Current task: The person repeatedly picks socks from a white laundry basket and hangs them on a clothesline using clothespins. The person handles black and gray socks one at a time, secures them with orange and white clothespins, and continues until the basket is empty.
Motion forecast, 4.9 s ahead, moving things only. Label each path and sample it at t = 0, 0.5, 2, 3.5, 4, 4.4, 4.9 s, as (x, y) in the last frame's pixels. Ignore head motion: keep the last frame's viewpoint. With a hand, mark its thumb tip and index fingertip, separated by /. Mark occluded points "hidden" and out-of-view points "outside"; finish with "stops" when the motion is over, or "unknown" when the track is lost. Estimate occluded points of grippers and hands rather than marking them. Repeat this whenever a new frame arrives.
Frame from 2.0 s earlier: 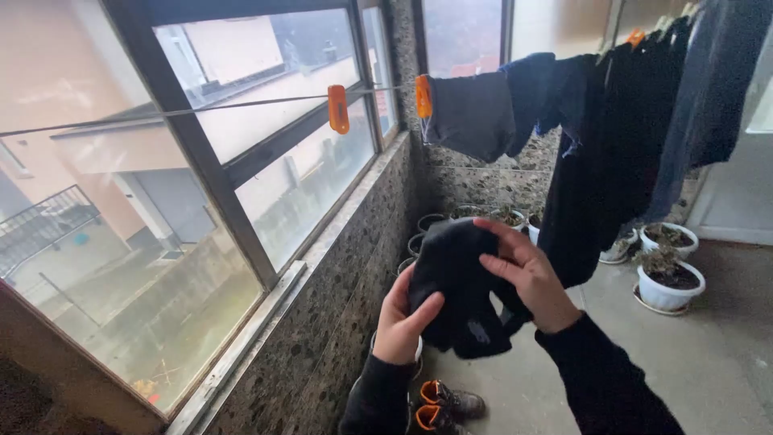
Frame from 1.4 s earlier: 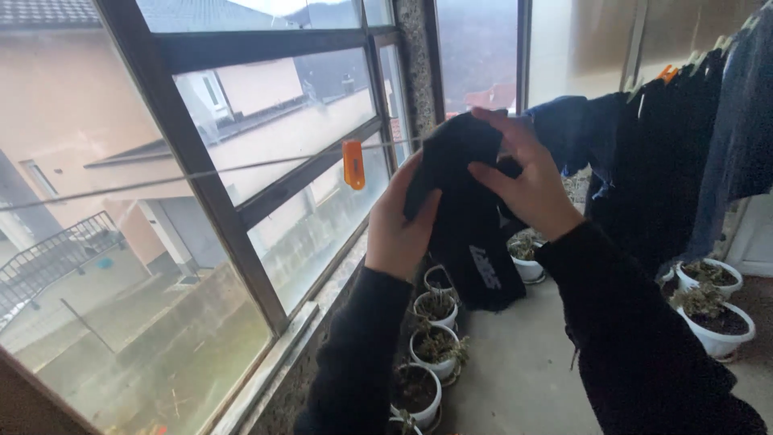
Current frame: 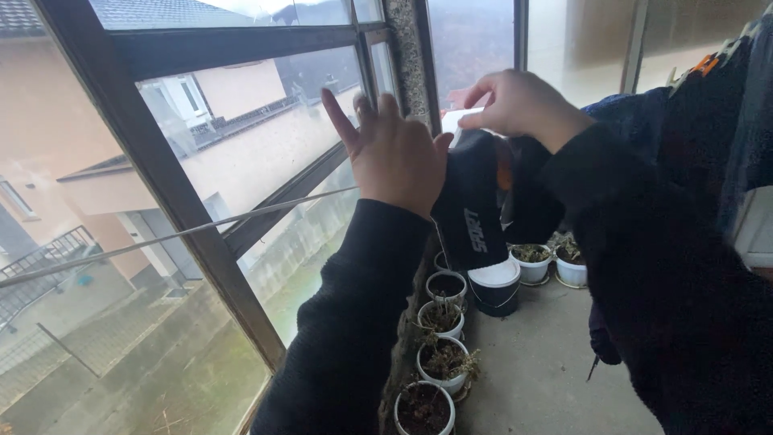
black sock with white SPORT lettering: (469, 203) (471, 231) (471, 231) (471, 231) (471, 231) hidden hidden
short plain black sock: (531, 199) (511, 151) (393, 225) (456, 275) hidden hidden hidden
left hand: (451, 131)/(415, 148) (558, 194)/(506, 175) (396, 199)/(372, 183) outside outside outside outside
right hand: (457, 123)/(467, 112) (455, 76)/(457, 75) (378, 142)/(387, 146) outside outside outside outside

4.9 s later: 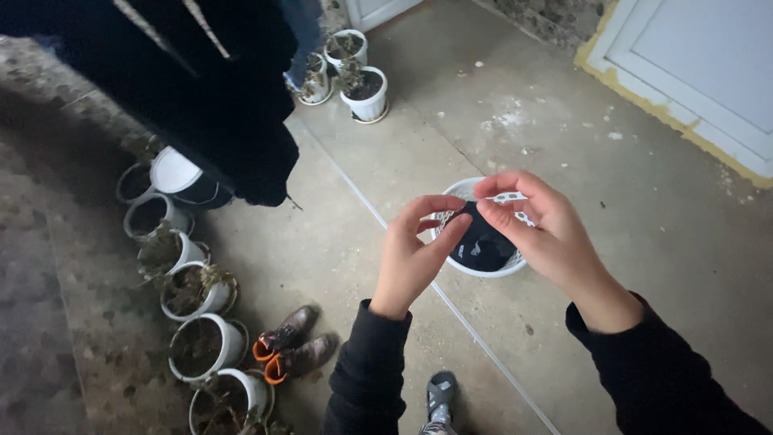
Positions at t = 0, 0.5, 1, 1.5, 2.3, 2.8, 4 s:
left hand: (470, 217)/(463, 204) (501, 180)/(497, 173) (531, 128)/(525, 128) (524, 141)/(520, 142) (482, 220)/(482, 221) (480, 243)/(473, 250) (462, 227)/(482, 246)
right hand: (476, 200)/(476, 186) (512, 159)/(511, 153) (546, 108)/(541, 111) (536, 119)/(534, 127) (501, 208)/(502, 208) (480, 233)/(477, 212) (491, 261)/(486, 253)

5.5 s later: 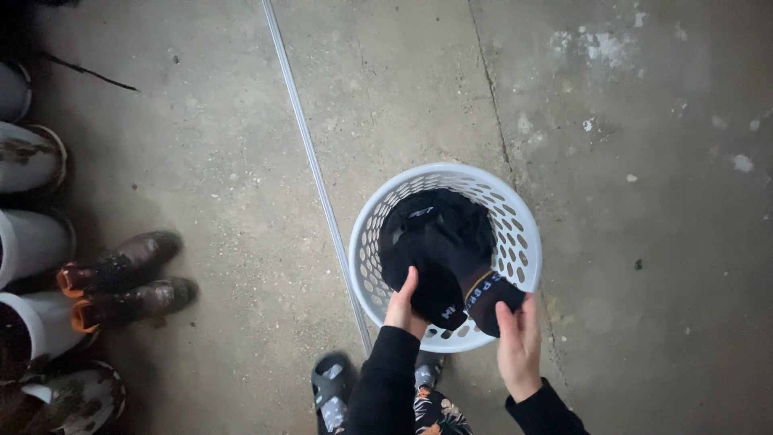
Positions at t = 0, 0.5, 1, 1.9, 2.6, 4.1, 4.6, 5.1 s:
black sock with orange stripe: (483, 290) (478, 305) (390, 377) outside outside outside hidden hidden
black sock with HH logo: (432, 294) (391, 292) (324, 298) (337, 369) (360, 425) outside outside outside
left hand: (413, 268)/(423, 263) (390, 281)/(390, 263) (335, 314)/(346, 269) outside/(373, 369) outside outside outside outside
right hand: (503, 304)/(512, 276) (511, 314)/(509, 309) (430, 389)/(445, 339) outside outside unknown

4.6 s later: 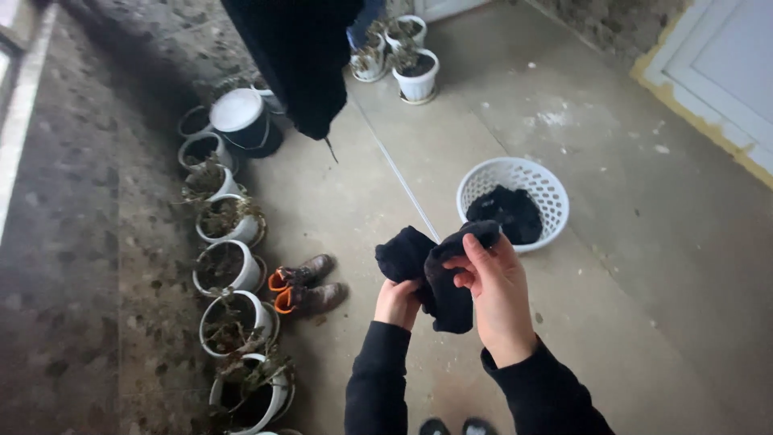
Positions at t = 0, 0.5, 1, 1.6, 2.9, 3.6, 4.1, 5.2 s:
black sock with orange stripe: (449, 272) (411, 318) outside hidden hidden hidden hidden hidden
black sock with HH logo: (405, 257) (374, 272) (289, 301) (116, 389) outside outside outside hidden
left hand: (427, 281)/(422, 258) (410, 293)/(386, 260) (317, 301)/(314, 279) (53, 384)/(97, 345) outside outside unknown
right hand: (471, 233)/(468, 236) (420, 252)/(418, 251) (337, 281)/(336, 283) outside unknown

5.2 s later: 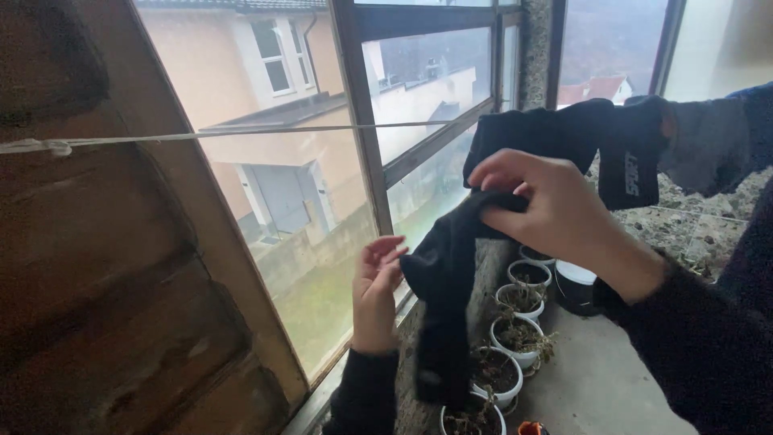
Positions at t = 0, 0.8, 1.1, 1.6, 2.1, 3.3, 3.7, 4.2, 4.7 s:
black sock with HH logo: (444, 284) (436, 112) (462, 142) (449, 144) (411, 186) (447, 185) (434, 185) stops
left hand: (401, 260)/(392, 240) (412, 145)/(412, 136) (419, 130)/(410, 122) (433, 155)/(405, 121) (387, 214)/(387, 193) (437, 172)/(430, 175) (425, 224)/(414, 220) (460, 249)/(459, 258) (732, 304)/(713, 373)
right hand: (484, 217)/(472, 182) (443, 36)/(431, 10) (418, 9)/(394, 2) (427, 5)/(405, 2) (382, 126)/(372, 96) (468, 114)/(484, 100) (498, 142)/(507, 136) (561, 210)/(556, 212) outside

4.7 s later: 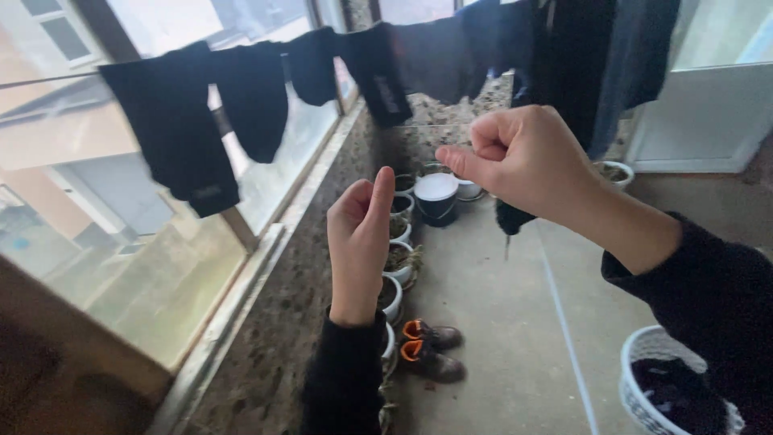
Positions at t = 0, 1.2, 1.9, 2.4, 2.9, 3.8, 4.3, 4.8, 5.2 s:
left hand: (385, 168)/(387, 221) (737, 152)/(718, 191) outside/(755, 202) outside (748, 281)/(753, 295) (678, 397)/(673, 403) (653, 423)/(629, 412) (652, 413)/(633, 415) (665, 414)/(648, 426)
right hand: (451, 150)/(501, 177) outside outside outside outside (693, 409)/(696, 409) (661, 406)/(670, 403) (663, 411)/(668, 409) (669, 417)/(668, 412)

